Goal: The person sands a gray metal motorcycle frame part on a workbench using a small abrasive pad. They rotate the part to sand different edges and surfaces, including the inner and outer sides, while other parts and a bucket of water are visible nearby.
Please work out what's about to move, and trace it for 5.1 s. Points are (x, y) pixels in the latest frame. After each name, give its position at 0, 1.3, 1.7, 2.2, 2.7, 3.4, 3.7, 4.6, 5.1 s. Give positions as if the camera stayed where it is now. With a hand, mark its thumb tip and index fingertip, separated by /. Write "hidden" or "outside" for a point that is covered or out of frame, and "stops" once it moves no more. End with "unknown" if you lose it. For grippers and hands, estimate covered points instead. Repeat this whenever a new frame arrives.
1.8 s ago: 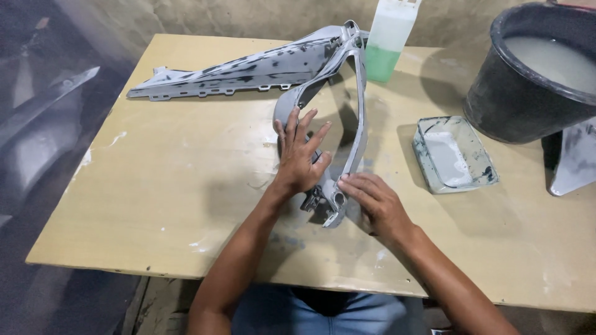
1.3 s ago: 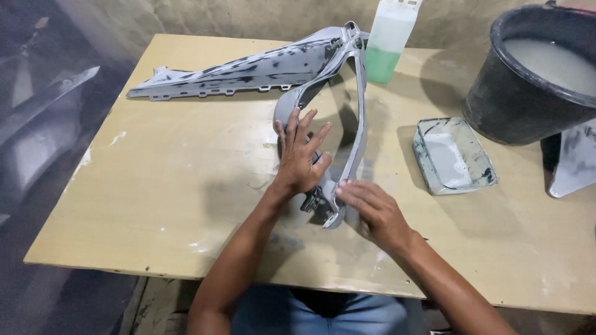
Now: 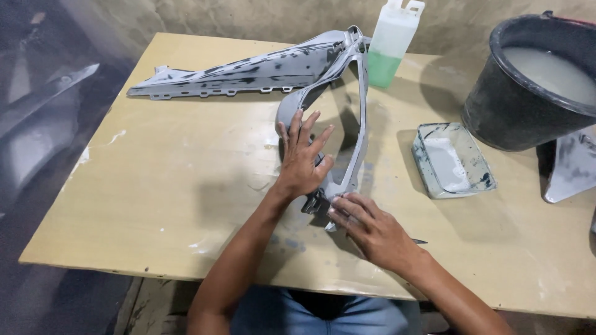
small abrasive pad: (333, 203) (329, 197) (326, 202) (333, 210) (338, 214) (331, 203) (329, 198) (331, 201) (335, 207)
right hand: (342, 226)/(331, 213) (323, 199)/(335, 188) (328, 201)/(335, 201) (332, 210)/(339, 210) (338, 215)/(347, 213) (332, 202)/(340, 201) (327, 197)/(335, 199) (331, 203)/(338, 199) (336, 208)/(343, 204)

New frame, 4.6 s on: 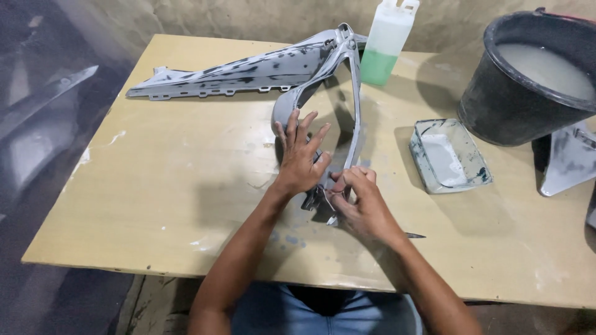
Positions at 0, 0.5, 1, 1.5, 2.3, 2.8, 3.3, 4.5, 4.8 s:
small abrasive pad: (329, 196) (333, 202) (330, 192) (334, 209) (329, 227) (334, 212) (324, 223) (330, 215) (335, 210)
right hand: (329, 198)/(336, 195) (334, 203)/(341, 199) (334, 194)/(339, 192) (333, 212)/(341, 204) (324, 228)/(330, 218) (330, 210)/(337, 213) (321, 226)/(332, 222) (329, 215)/(339, 211) (335, 209)/(340, 209)

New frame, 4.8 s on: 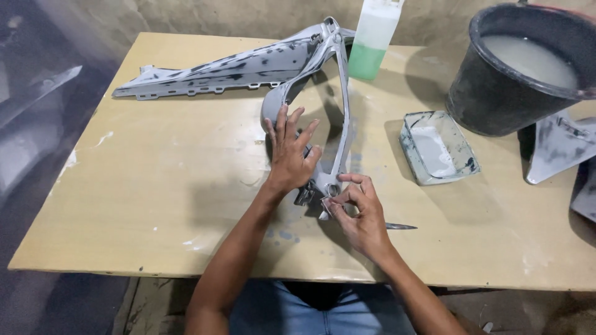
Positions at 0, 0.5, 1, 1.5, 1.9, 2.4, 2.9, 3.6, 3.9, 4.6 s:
small abrasive pad: (328, 204) (324, 213) (330, 204) (331, 202) (326, 207) (338, 200) (342, 178) (336, 176) (332, 181) (336, 172)
left hand: (319, 148)/(318, 121) (318, 147)/(316, 121) (317, 146)/(316, 121) (317, 146)/(318, 130) (317, 145)/(318, 133) (319, 145)/(320, 138) (322, 148)/(321, 145) (319, 162)/(328, 153) (321, 161)/(328, 142) (317, 163)/(306, 119)
right hand: (328, 203)/(334, 203) (323, 211)/(329, 211) (326, 205)/(333, 208) (328, 202)/(336, 201) (324, 207)/(332, 203) (336, 199)/(346, 195) (338, 172)/(349, 175) (341, 188)/(333, 181) (338, 197)/(329, 185) (346, 182)/(334, 177)

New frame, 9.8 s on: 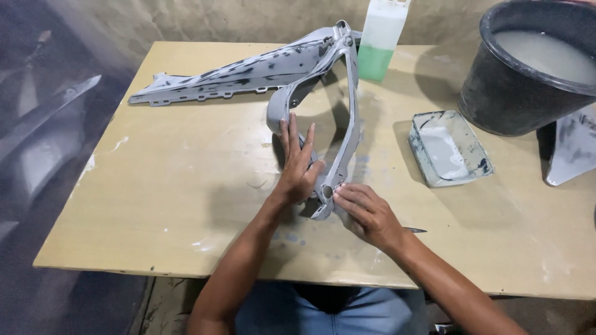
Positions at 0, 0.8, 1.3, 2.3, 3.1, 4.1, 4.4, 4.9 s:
small abrasive pad: (337, 190) (335, 184) (337, 180) (337, 176) (332, 199) (337, 188) (338, 187) (335, 201)
left hand: (322, 164)/(314, 125) (322, 161)/(315, 125) (322, 161)/(315, 125) (322, 162)/(316, 126) (321, 162)/(315, 127) (322, 161)/(325, 153) (323, 163)/(323, 157) (321, 161)/(320, 158)
right hand: (343, 207)/(331, 198) (345, 197)/(330, 190) (345, 195)/(330, 185) (346, 189)/(331, 181) (343, 214)/(325, 208) (342, 205)/(332, 198) (342, 204)/(334, 196) (339, 217)/(329, 211)

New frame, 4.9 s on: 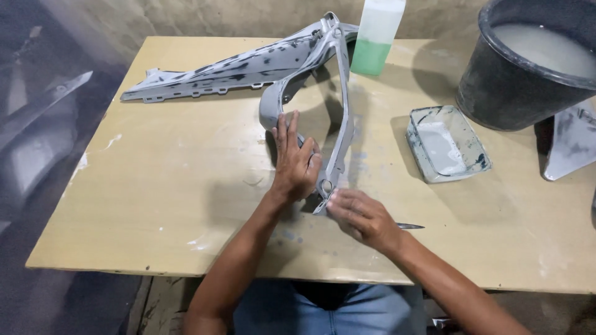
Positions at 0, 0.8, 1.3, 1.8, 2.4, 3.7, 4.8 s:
small abrasive pad: (332, 197) (344, 189) (346, 193) (342, 193) (348, 186) (340, 195) (345, 196)
left hand: (317, 157)/(317, 153) (329, 161)/(323, 157) (331, 158)/(322, 157) (328, 157)/(320, 156) (327, 156)/(321, 156) stops
right hand: (336, 213)/(326, 207) (350, 202)/(340, 194) (354, 208)/(344, 201) (350, 208)/(339, 202) (354, 203)/(346, 195) (344, 212)/(335, 202) (349, 209)/(340, 200)

